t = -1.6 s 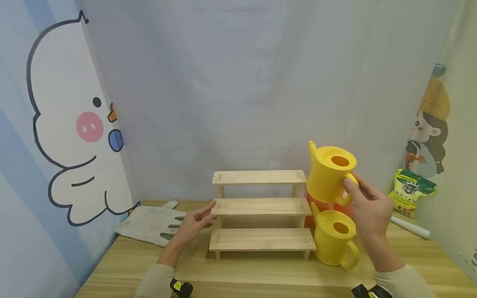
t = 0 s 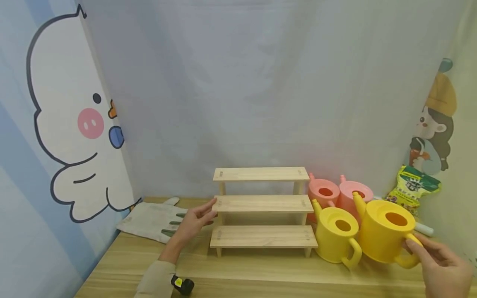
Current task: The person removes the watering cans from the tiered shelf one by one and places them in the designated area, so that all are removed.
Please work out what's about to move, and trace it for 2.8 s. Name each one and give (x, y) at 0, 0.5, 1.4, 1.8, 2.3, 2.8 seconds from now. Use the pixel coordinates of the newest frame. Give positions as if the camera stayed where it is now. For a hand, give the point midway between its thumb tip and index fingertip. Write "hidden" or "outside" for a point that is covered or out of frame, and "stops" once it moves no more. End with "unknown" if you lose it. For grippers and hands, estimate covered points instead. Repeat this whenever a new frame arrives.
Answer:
yellow watering can: (386, 232) (381, 239) (377, 241) stops
right hand: (396, 229) (388, 236) (381, 238) (379, 239) (379, 238) (396, 220)

